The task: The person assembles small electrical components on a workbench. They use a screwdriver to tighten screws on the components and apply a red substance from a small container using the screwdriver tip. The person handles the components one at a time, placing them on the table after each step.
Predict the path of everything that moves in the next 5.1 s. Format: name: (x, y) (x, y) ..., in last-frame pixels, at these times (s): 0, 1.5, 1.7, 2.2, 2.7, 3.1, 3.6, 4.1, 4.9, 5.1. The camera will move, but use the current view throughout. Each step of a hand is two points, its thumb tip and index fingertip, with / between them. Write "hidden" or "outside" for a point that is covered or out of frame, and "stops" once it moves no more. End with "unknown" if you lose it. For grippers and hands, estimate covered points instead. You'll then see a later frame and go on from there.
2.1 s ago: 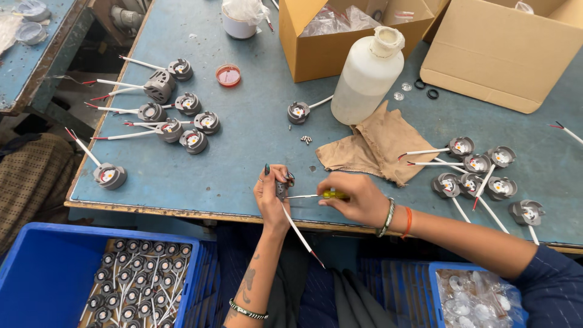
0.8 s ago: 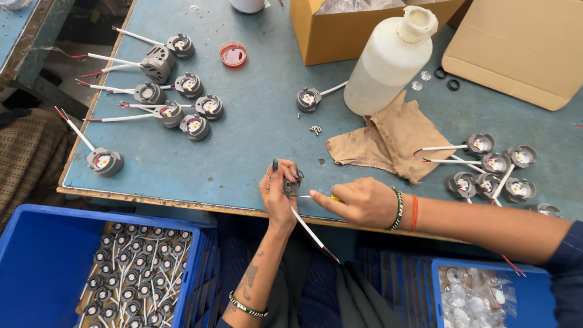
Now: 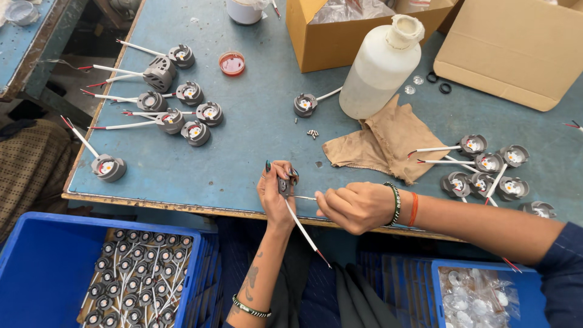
yellow-handled screwdriver: (324, 200) (375, 171) (380, 175) (374, 170) (374, 171) (370, 175) (365, 175) (375, 166) (375, 176) (380, 176)
round grey component with white wire: (285, 185) (276, 175) (264, 137) (285, 83) (286, 91) stops
round grey component with white wire: (171, 120) (171, 120) (171, 120) (171, 120) (171, 120) (171, 120) (169, 131) (245, 155) (311, 187) (312, 184)
left hand: (269, 168)/(283, 180) (289, 182)/(269, 159) (281, 143)/(259, 125) (296, 76)/(277, 75) (267, 117)/(261, 105) (176, 148)/(156, 133) (178, 138)/(154, 114) (257, 166)/(236, 146) (272, 203)/(271, 184) (277, 209)/(284, 189)
right hand: (324, 206)/(322, 193) (371, 171)/(365, 176) (372, 171)/(366, 176) (371, 172)/(364, 174) (371, 172)/(364, 174) (369, 172)/(363, 175) (364, 173)/(358, 176) (372, 168)/(372, 157) (371, 178)/(374, 166) (377, 177)/(377, 167)

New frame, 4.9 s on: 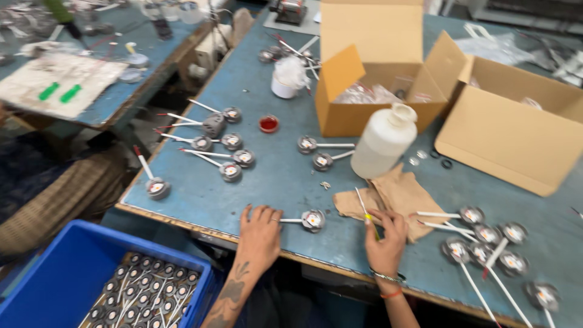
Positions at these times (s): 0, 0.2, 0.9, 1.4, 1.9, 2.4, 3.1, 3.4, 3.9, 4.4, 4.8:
yellow-handled screwdriver: (367, 216) (368, 214) (369, 214) (369, 213) (360, 203) stops
left hand: (279, 228)/(281, 211) (282, 236)/(291, 218) (325, 231)/(327, 195) (320, 232)/(314, 199) (322, 233)/(314, 209) (319, 235)/(313, 212) (315, 235)/(313, 206) (319, 235)/(311, 203) (318, 234)/(311, 196) stops
right hand: (368, 222)/(371, 212) (371, 220)/(372, 212) (365, 221)/(364, 215) (369, 218)/(368, 211) (324, 220)/(322, 212) (323, 221)/(323, 215) (329, 220)/(330, 220) (329, 222)/(323, 211) (322, 221)/(317, 208) stops

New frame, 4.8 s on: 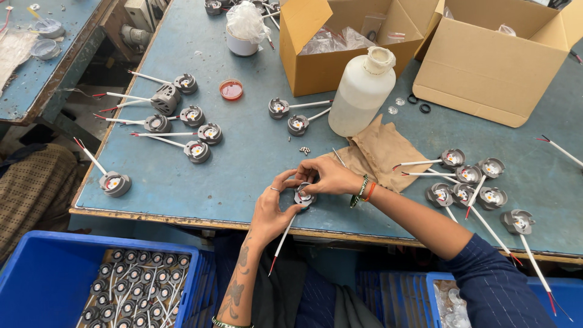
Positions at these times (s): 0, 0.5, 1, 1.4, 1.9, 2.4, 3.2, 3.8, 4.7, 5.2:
round grey component with white wire: (304, 194) (304, 195) (305, 194) (302, 194) (303, 196) (313, 203) (289, 208) (287, 206) (281, 201) (299, 192)
left hand: (304, 207)/(294, 169) (304, 207)/(294, 169) (304, 206)/(295, 169) (300, 207)/(293, 172) (302, 209)/(296, 177) (274, 217)/(267, 197) (278, 201)/(283, 191) (276, 201)/(283, 189) (268, 203)/(270, 190) (284, 234)/(289, 220)
right hand: (302, 195)/(301, 181) (303, 194)/(303, 181) (303, 194)/(302, 181) (302, 194)/(302, 179) (302, 193)/(302, 178) (318, 198)/(313, 190) (294, 204)/(299, 196) (288, 204)/(288, 190) (284, 215)/(284, 188) (313, 198)/(292, 184)

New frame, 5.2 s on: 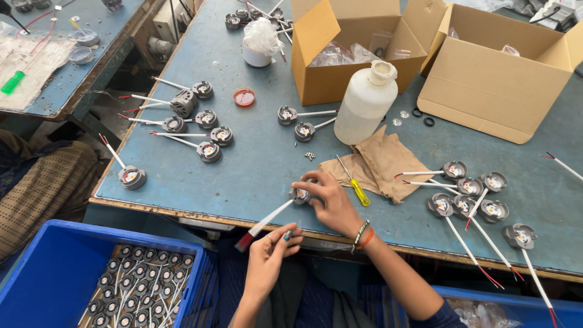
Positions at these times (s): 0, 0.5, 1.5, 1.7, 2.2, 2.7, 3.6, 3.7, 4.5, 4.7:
yellow-handled screwdriver: (352, 179) (352, 178) (353, 182) (353, 182) (343, 140) (257, 87) (274, 89) stops
round grey component with white wire: (301, 193) (303, 190) (291, 183) (290, 183) (283, 182) stops
left hand: (284, 233)/(290, 220) (288, 210)/(285, 183) (301, 191)/(287, 166) (299, 192)/(286, 164) (292, 192)/(269, 158) (289, 188)/(270, 162) (289, 190)/(272, 165) stops
right hand: (314, 201)/(295, 185) (345, 177)/(343, 168) (355, 194)/(360, 181) (356, 193)/(360, 182) (346, 141)/(351, 131) (256, 88)/(255, 79) (283, 87)/(283, 85) stops

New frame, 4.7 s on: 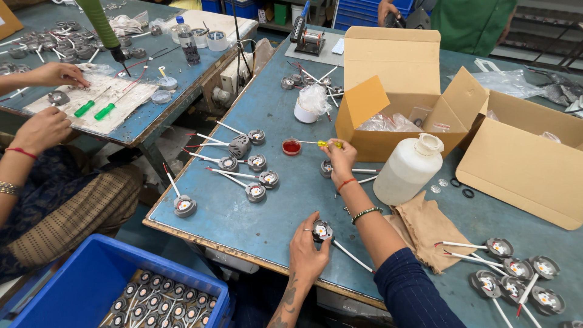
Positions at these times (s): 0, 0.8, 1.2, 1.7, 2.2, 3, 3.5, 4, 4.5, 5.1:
yellow-handled screwdriver: (320, 143) (313, 143) (311, 146) (347, 179) (365, 238) (358, 237) (354, 235) (350, 228) (349, 234) (351, 203)
right hand: (329, 142)/(329, 140) (320, 149)/(314, 142) (318, 150)/(316, 142) (361, 184)/(360, 176) (378, 245)/(377, 234) (368, 242)/(367, 231) (363, 240)/(360, 227) (359, 234)/(355, 222) (359, 241)/(354, 228) (355, 208)/(355, 197)

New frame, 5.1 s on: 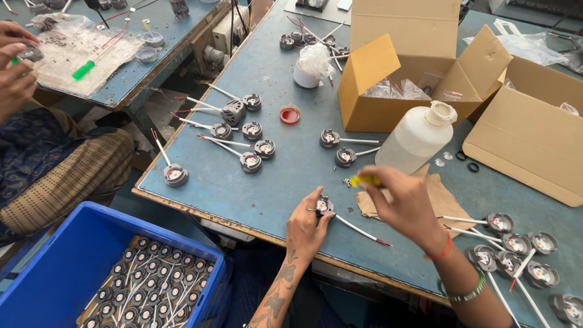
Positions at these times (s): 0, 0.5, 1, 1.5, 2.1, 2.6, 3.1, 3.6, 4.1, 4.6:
yellow-handled screwdriver: (356, 180) (298, 107) (305, 106) (308, 112) (357, 156) (364, 215) (353, 213) (342, 212) (352, 198) (394, 203)
right hand: (359, 185)/(360, 174) (301, 107)/(299, 101) (307, 107)/(306, 102) (313, 112)/(311, 107) (372, 157)/(370, 148) (375, 219)/(374, 207) (364, 218)/(363, 207) (346, 218)/(338, 206) (361, 192)/(359, 186) (412, 208)/(409, 199)

